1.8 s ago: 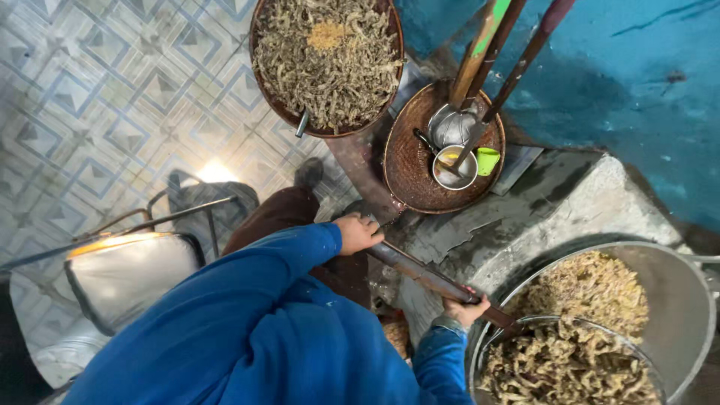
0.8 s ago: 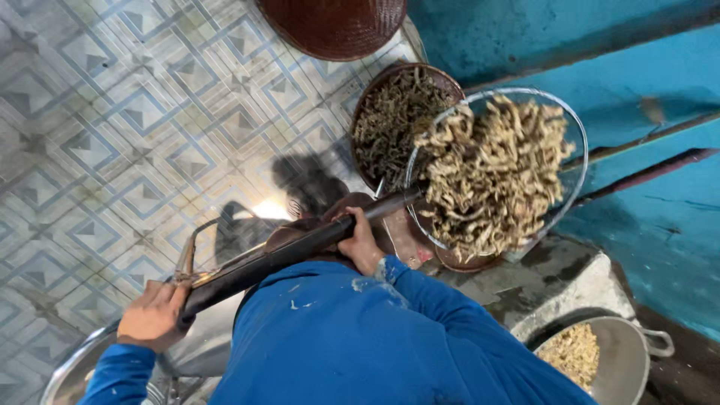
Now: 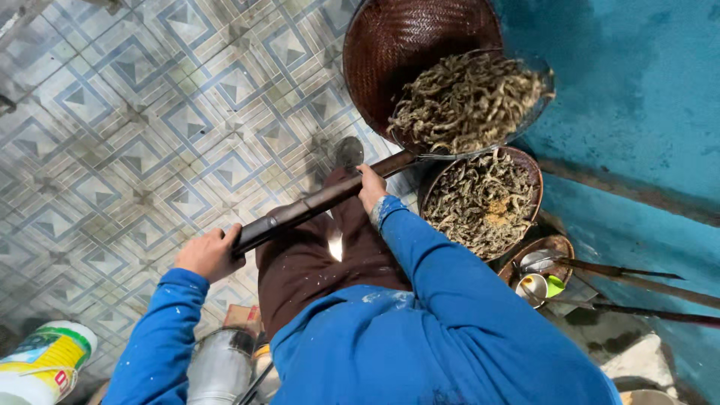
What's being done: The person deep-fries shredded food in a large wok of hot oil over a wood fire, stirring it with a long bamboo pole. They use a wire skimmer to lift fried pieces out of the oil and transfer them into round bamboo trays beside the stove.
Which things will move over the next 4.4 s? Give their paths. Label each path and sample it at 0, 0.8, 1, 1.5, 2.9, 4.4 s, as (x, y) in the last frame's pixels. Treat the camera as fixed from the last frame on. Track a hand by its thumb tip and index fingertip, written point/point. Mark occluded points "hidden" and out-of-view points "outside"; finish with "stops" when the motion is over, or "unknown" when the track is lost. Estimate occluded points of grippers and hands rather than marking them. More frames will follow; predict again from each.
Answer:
wire skimmer with long bamboo handle: (403, 161) (399, 122) (395, 116) (392, 101) (386, 119) outside
left hand: (242, 260)/(239, 227) (214, 199)/(224, 175) (218, 195)/(226, 169) (208, 180)/(207, 160) (127, 197)/(129, 164) (381, 284)/(405, 275)
right hand: (357, 147)/(358, 156) (343, 117)/(380, 153) (336, 116)/(363, 145) (336, 88)/(342, 93) (336, 97)/(331, 101) outside/(457, 396)

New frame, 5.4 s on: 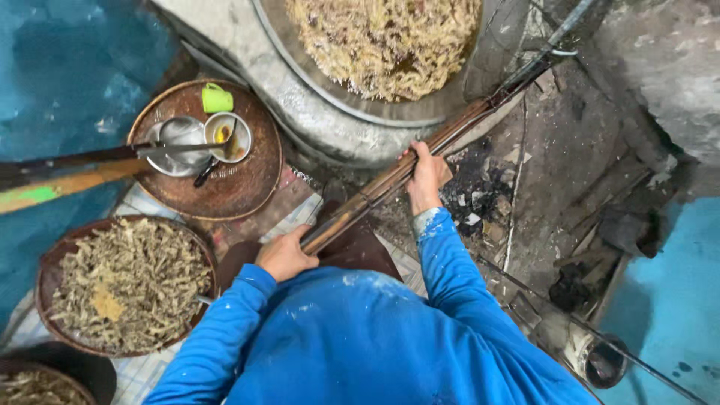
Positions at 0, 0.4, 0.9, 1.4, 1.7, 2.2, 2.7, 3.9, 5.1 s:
wire skimmer with long bamboo handle: (467, 118) (459, 64) (379, 24) outside (326, 22) (365, 38) outside (334, 20) (385, 22)
left hand: (318, 260)/(311, 224) (379, 202)/(372, 189) (345, 195)/(340, 187) (339, 179)/(318, 167) (298, 211)/(264, 189) (313, 173)/(286, 156) (396, 146)/(384, 135) (284, 243)/(261, 202) (303, 165)/(274, 115)
right hand: (414, 138)/(414, 142) (424, 92)/(424, 97) (359, 79)/(355, 89) (321, 48)/(323, 61) (299, 63)/(298, 77) (331, 64)/(330, 76) (380, 52)/(384, 67) (298, 82)/(298, 90) (334, 45)/(332, 55)

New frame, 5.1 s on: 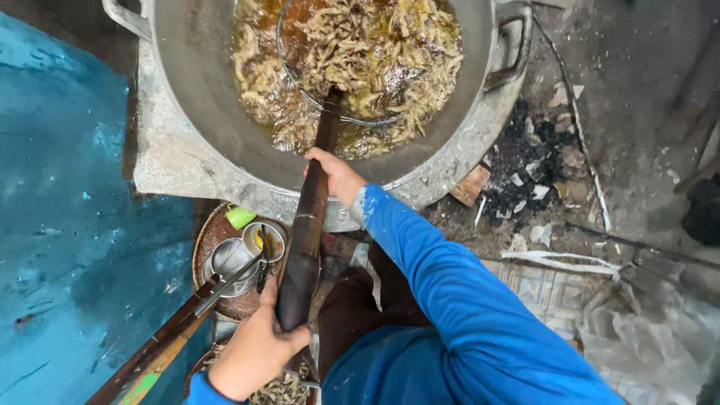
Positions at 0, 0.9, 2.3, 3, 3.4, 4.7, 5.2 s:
wire skimmer with long bamboo handle: (331, 113) (298, 80) (304, 180) (314, 181) (313, 190) (297, 241) (304, 190)
left hand: (310, 329)/(268, 279) (376, 277)/(337, 256) (315, 382)/(281, 362) (307, 372)/(275, 353) (321, 372)/(288, 354) (324, 383)/(290, 369) (337, 375)/(304, 359)
right hand: (299, 149)/(303, 156) (307, 142)/(314, 148) (286, 198)/(294, 179) (391, 159)/(402, 138) (438, 347)/(448, 340) (369, 339)/(382, 323) (287, 238)/(293, 238)

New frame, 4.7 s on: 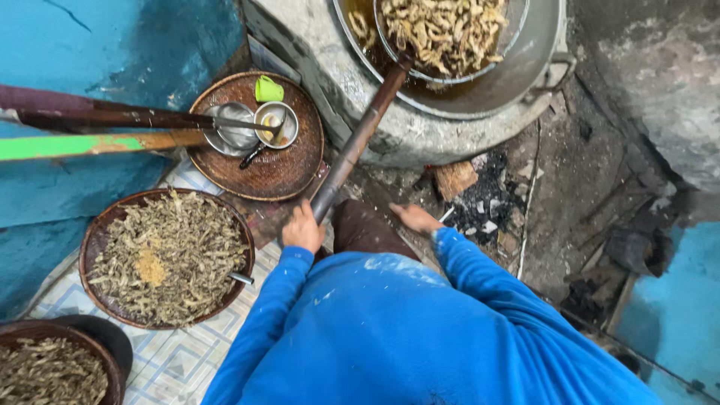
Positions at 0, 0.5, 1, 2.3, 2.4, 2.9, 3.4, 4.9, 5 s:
wire skimmer with long bamboo handle: (396, 77) (398, 62) (415, 38) outside outside (403, 75) outside (405, 110) (401, 114)
left hand: (323, 223)/(303, 193) (325, 233)/(304, 205) (328, 216)/(308, 193) (371, 126)/(354, 92) (373, 125)/(357, 90) (315, 239)/(297, 216) (379, 114)/(362, 78) (307, 258)/(297, 248) (313, 270)/(300, 259)
right hand: (384, 201)/(387, 207) (364, 88)/(360, 98) (369, 70)/(372, 81) outside outside (353, 98)/(359, 109) outside (357, 136)/(361, 146) (358, 140)/(362, 151)

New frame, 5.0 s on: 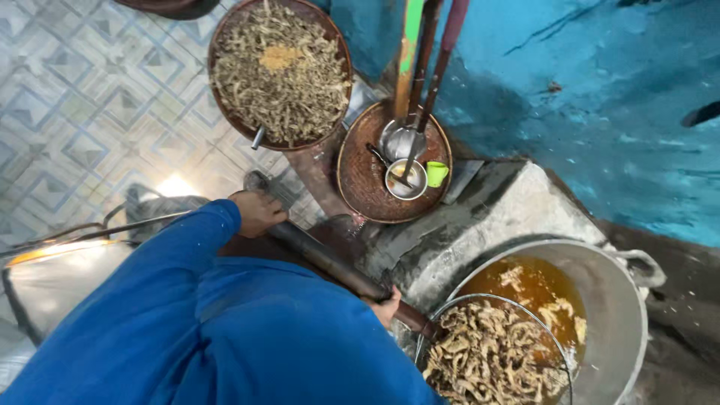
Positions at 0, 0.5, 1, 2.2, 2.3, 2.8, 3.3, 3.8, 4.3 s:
wire skimmer with long bamboo handle: (425, 326) (363, 260) (153, 101) outside outside outside outside outside outside
left hand: (265, 229)/(278, 217) (146, 249)/(159, 210) (1, 295)/outside outside outside outside outside outside outside
right hand: (398, 279)/(388, 283) (331, 232)/(319, 238) (92, 184)/(88, 138) outside outside outside outside outside outside

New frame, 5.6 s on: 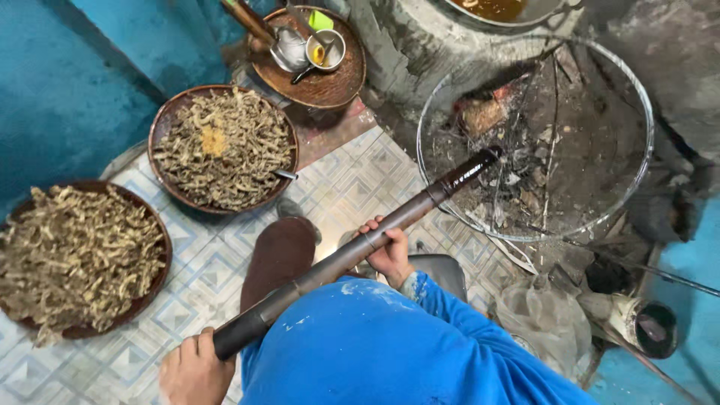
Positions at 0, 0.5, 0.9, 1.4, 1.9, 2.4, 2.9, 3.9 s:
wire skimmer with long bamboo handle: (444, 188) (543, 46) outside outside outside outside outside outside
left hand: (224, 336)/(210, 329) (316, 141)/(309, 116) (383, 74)/(372, 58) (434, 24)/(417, 18) outside outside outside outside
right hand: (386, 231)/(380, 219) (481, 83)/(474, 79) (479, 16)/(479, 20) outside outside outside outside outside

